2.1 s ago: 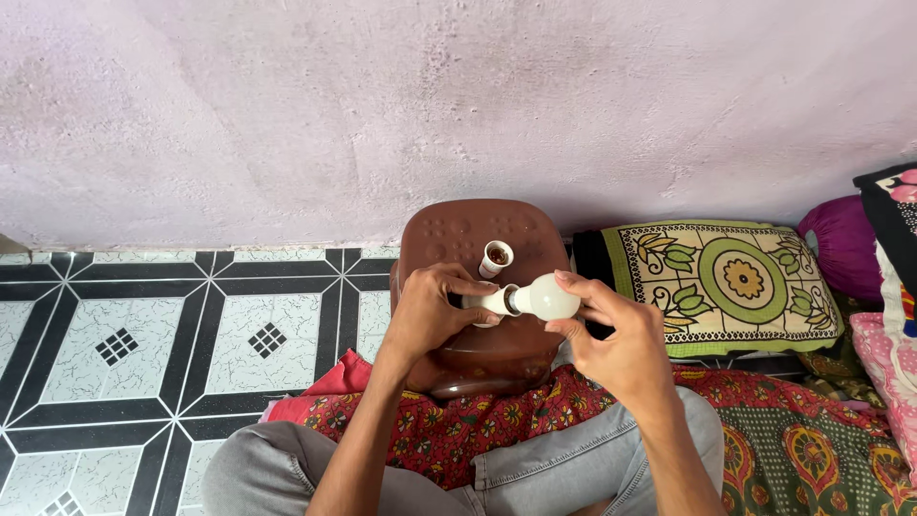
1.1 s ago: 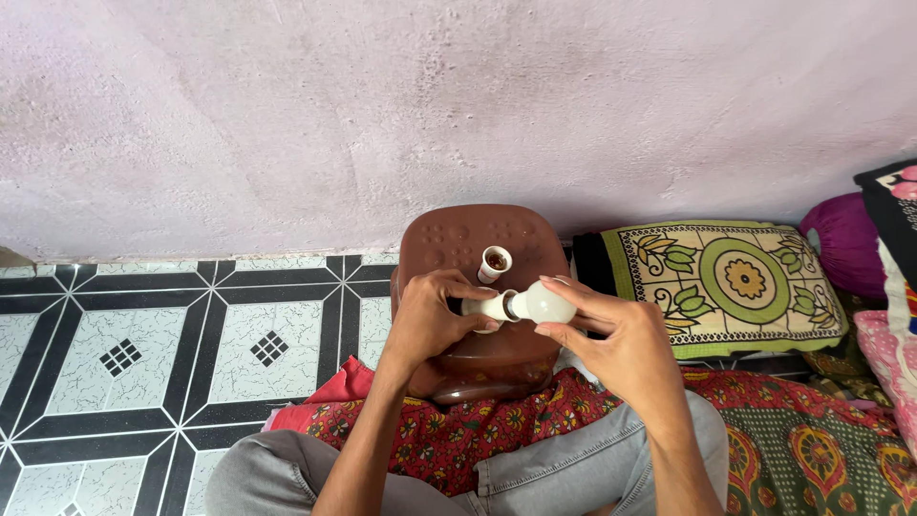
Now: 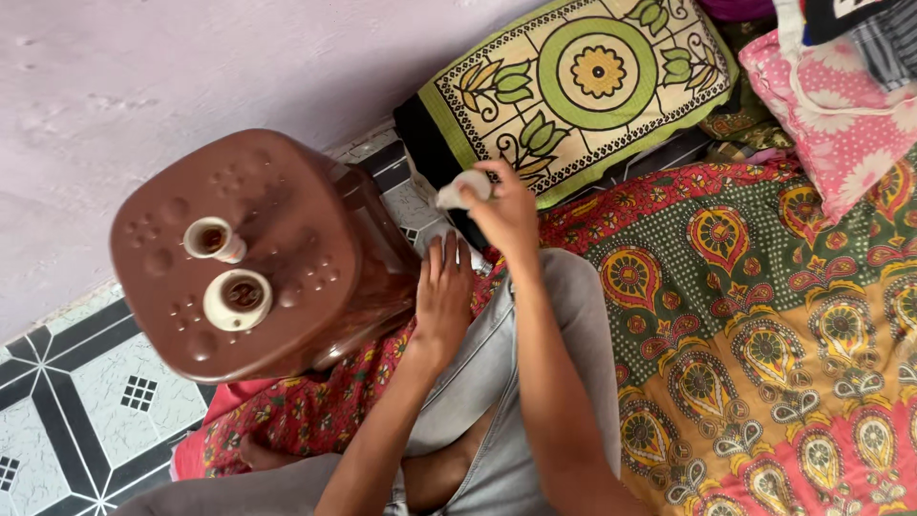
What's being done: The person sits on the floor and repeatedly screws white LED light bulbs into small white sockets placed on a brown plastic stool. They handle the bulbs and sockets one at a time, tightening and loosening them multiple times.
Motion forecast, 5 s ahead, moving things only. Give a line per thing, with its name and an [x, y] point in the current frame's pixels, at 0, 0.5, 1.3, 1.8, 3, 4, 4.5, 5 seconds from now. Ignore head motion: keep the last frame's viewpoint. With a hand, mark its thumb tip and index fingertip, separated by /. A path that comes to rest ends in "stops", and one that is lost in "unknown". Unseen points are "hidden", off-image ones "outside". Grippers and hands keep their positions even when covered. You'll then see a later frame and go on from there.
small cream-white LED bulb: [466, 189] [453, 206] hidden hidden hidden hidden hidden hidden
large white LED bulb: [437, 238] [437, 242] [433, 274] [364, 257] [218, 322] [216, 318] [144, 389] [156, 442]
white socket with wide round base: [238, 300] [238, 300] [238, 300] [241, 296] [240, 309] [225, 322] [144, 380] [171, 400]
left hand: [455, 286]/[458, 239] [464, 286]/[471, 256] [432, 330]/[416, 301] [286, 328]/[214, 299] [257, 322]/[217, 296] [255, 319]/[213, 294] [191, 377]/[135, 360] [242, 368]/[237, 366]
right hand: [461, 189]/[475, 167] [447, 221]/[450, 188] [435, 222]/[437, 207] [376, 248]/[357, 212] [254, 344]/[174, 293] [256, 332]/[166, 294] [176, 420]/[127, 351] [163, 461]/[113, 440]

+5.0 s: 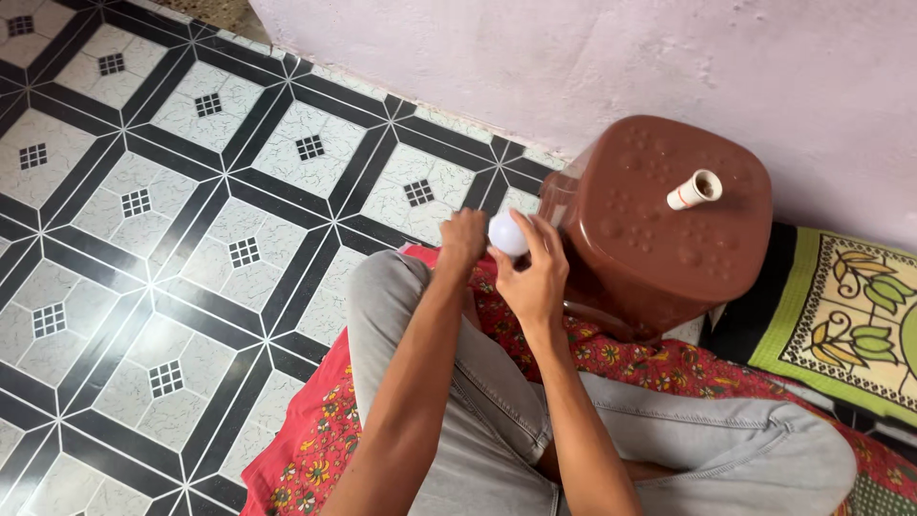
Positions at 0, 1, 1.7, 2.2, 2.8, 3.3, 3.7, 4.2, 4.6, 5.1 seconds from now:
large white LED bulb: [509, 234] [860, 209] [807, 202] [797, 195] [803, 195] [720, 181] stops
white socket with wide round base: [546, 233] [472, 253] stops
slim white cylindrical socket: [696, 189] [700, 208] [681, 215] [679, 214] [679, 212] [677, 214] [687, 222] [704, 214] stops
left hand: [477, 229]/[474, 223] [720, 233]/[746, 169] [699, 227]/[720, 190] [693, 232]/[708, 202] [697, 229]/[711, 197] [691, 231]/[705, 200] [693, 235]/[713, 180] [757, 403]/[753, 379] [754, 407]/[779, 404] [749, 273]/[786, 267]
right hand: [492, 246]/[513, 208] [834, 219]/outside [792, 244]/[808, 173] [800, 240]/[802, 160] [745, 238]/[833, 145] [694, 232]/[736, 188] [716, 241]/[757, 210] [734, 328]/[745, 319] [692, 322]/[728, 294] [791, 317]/[789, 318]

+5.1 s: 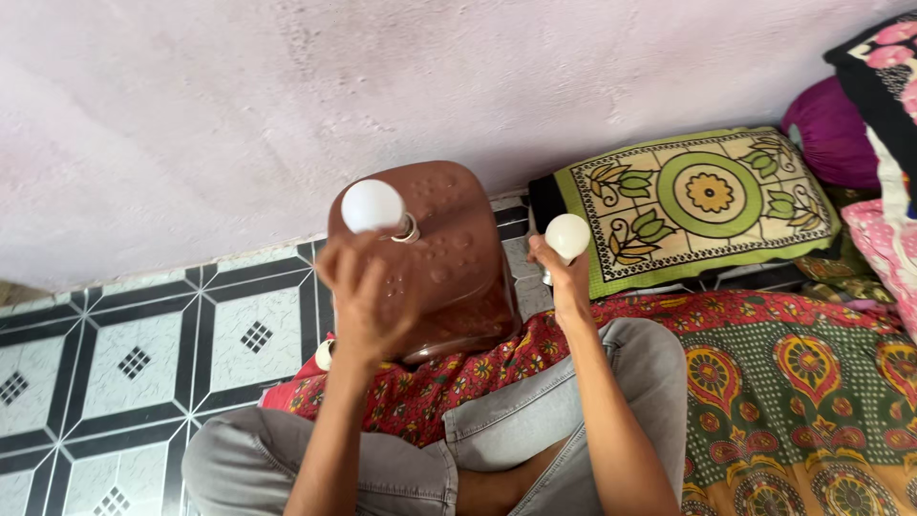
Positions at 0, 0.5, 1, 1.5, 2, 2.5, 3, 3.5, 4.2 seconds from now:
small cream-white LED bulb: [566, 239] [441, 255] [412, 211] [415, 208] [421, 205] [430, 207] [427, 204] [444, 209] [445, 178]
large white LED bulb: [374, 209] [374, 209] [355, 196] [354, 197] [358, 188] [292, 301] [334, 317] [323, 320] [300, 327]
slim white cylindrical socket: [405, 228] [405, 228] [387, 223] [393, 228] [397, 223] [404, 224] [402, 221] [415, 221] [404, 223]
left hand: [410, 266]/[407, 253] [326, 232]/[297, 195] [349, 225]/[309, 162] [347, 216]/[327, 174] [380, 199]/[340, 163] [292, 288]/[268, 273] [337, 305]/[317, 303] [316, 253]/[311, 236] [403, 240]/[390, 205]
right hand: [530, 240]/[537, 238] [413, 271]/[423, 221] [389, 237]/[395, 206] [390, 240]/[399, 210] [393, 238]/[401, 205] [403, 242]/[416, 205] [397, 242]/[411, 212] [412, 237]/[431, 196] [440, 197]/[443, 166]

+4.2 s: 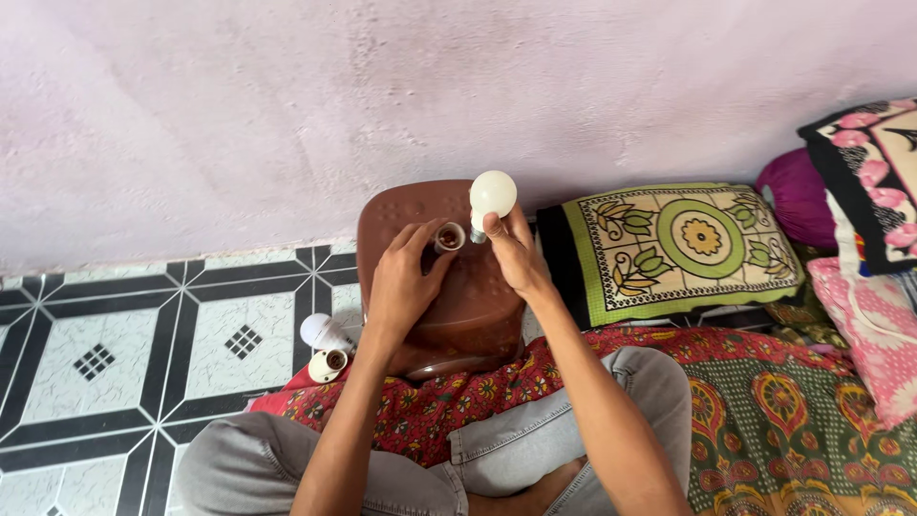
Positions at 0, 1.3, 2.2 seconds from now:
small cream-white LED bulb: [491, 199] [449, 210] [455, 218]
right hand: [491, 217]/[485, 188] [453, 225]/[446, 179] [450, 239]/[459, 201]

